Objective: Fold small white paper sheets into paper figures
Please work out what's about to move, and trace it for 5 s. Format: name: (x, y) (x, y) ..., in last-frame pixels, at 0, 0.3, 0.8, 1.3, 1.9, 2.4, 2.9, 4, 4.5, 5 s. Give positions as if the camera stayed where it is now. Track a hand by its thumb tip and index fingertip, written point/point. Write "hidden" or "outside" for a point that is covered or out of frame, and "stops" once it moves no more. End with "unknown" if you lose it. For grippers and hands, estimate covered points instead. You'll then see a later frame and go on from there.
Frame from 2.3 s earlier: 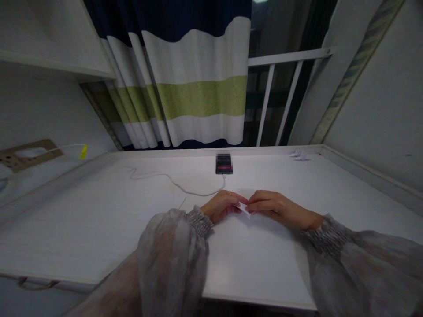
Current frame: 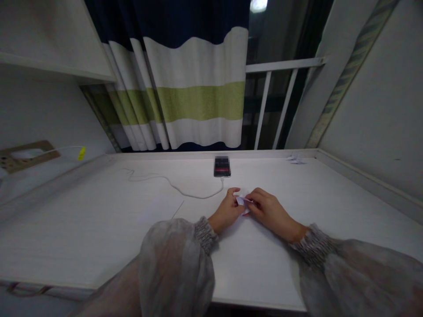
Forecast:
folded white origami paper: (242, 202) (243, 202) (247, 206) (248, 207) (248, 209) (250, 208) (248, 206) (250, 207) (250, 207) (251, 204)
left hand: (247, 209)/(242, 190) (249, 210)/(246, 193) (246, 213)/(247, 202) (246, 214)/(247, 204) (251, 203)/(252, 201) (254, 207)/(247, 201) (251, 201)/(245, 200) stops
right hand: (248, 202)/(244, 205) (248, 203)/(246, 202) (250, 203)/(243, 202) (252, 203)/(244, 201) (251, 201)/(242, 201) (251, 202)/(244, 199) (247, 200)/(245, 198) (252, 194)/(244, 200) (253, 191)/(244, 196) (259, 186)/(252, 191)

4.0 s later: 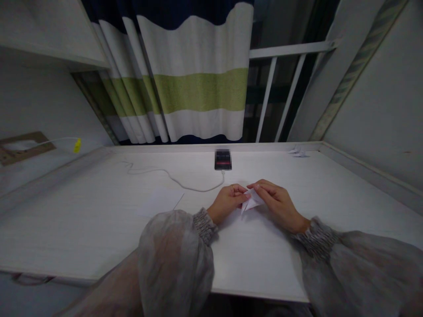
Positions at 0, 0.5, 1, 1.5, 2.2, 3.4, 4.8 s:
left hand: (255, 195)/(248, 195) (254, 195)/(246, 195) (253, 196)/(246, 194) (253, 195)/(246, 194) (254, 195)/(246, 194) (253, 195)/(248, 195) (254, 210)/(247, 191)
right hand: (254, 187)/(246, 193) (255, 184)/(246, 189) (261, 178)/(254, 184) (256, 184)/(253, 189) (255, 183)/(252, 188) (251, 190)/(249, 195) (251, 189)/(249, 194)

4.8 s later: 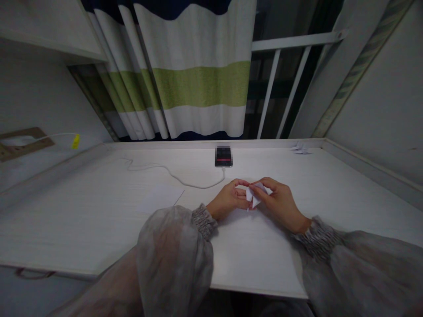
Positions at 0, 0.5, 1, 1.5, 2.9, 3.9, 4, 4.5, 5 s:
folded white origami paper: (255, 195) (255, 195) (254, 195) (250, 193) (245, 189) (245, 193) (245, 193) (247, 196) (248, 198)
left hand: (255, 207)/(249, 187) (258, 209)/(252, 185) (255, 213)/(255, 184) (253, 192)/(249, 185) (251, 184)/(250, 188) (253, 195)/(249, 190) (252, 195)/(248, 192) (252, 195)/(250, 197) (254, 198)/(250, 199)
right hand: (253, 186)/(250, 190) (253, 186)/(252, 191) (252, 185)/(250, 190) (263, 176)/(253, 180) (250, 186)/(249, 185) (247, 189)/(252, 191) (247, 189)/(252, 192) (250, 186)/(248, 189) (251, 184)/(250, 193)

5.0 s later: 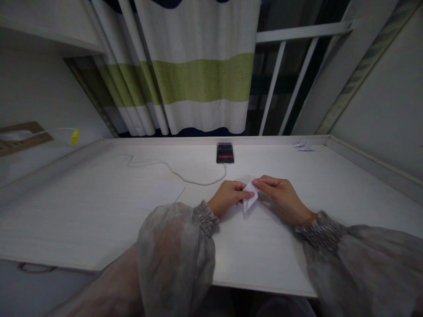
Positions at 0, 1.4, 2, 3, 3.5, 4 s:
left hand: (257, 195)/(252, 197) (255, 201)/(252, 201) (257, 205)/(253, 205) (260, 207)/(257, 206) (255, 202)/(252, 202) (256, 204)/(253, 203)
right hand: (254, 181)/(252, 190) (256, 181)/(253, 185) (257, 178)/(257, 185) (260, 180)/(259, 184) (252, 184)/(254, 191) (254, 184)/(257, 191)

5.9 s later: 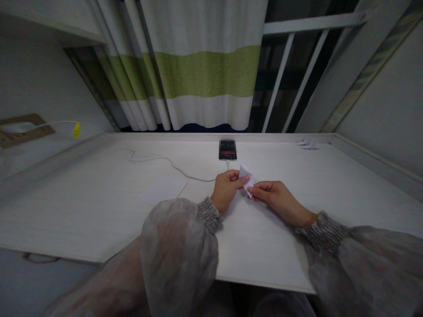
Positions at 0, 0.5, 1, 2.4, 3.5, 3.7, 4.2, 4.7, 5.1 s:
folded white origami paper: (247, 180) (235, 171) (251, 188) (250, 192) stops
left hand: (253, 178)/(249, 178) (242, 169)/(238, 170) (259, 184)/(242, 172) (249, 195)/(243, 179) (240, 204)/(246, 197) (241, 211)/(247, 197) (246, 216)/(252, 198) stops
right hand: (246, 189)/(250, 198) (245, 197)/(248, 203) (251, 182)/(250, 184) (257, 185)/(261, 187) (256, 205)/(244, 199) (254, 204)/(243, 198) (263, 204)/(250, 198) (266, 201)/(256, 198) (270, 196)/(257, 186)

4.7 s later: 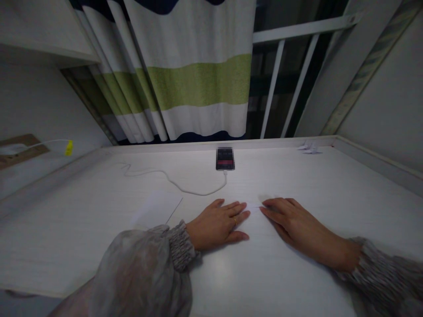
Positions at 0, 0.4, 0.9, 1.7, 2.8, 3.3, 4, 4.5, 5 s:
left hand: (249, 239)/(251, 214) (249, 239)/(252, 213) (251, 239)/(253, 214) (235, 231)/(241, 213) (234, 217)/(233, 215) (247, 216)/(248, 215) (249, 221)/(248, 220) (247, 218)/(250, 219) (248, 222)/(247, 221)
right hand: (270, 217)/(258, 214) (274, 212)/(259, 200) (257, 230)/(247, 201) (268, 228)/(259, 204) (264, 225)/(255, 212) (251, 219)/(249, 214) (253, 221)/(248, 221) (256, 218)/(249, 220) (254, 220)/(251, 223)

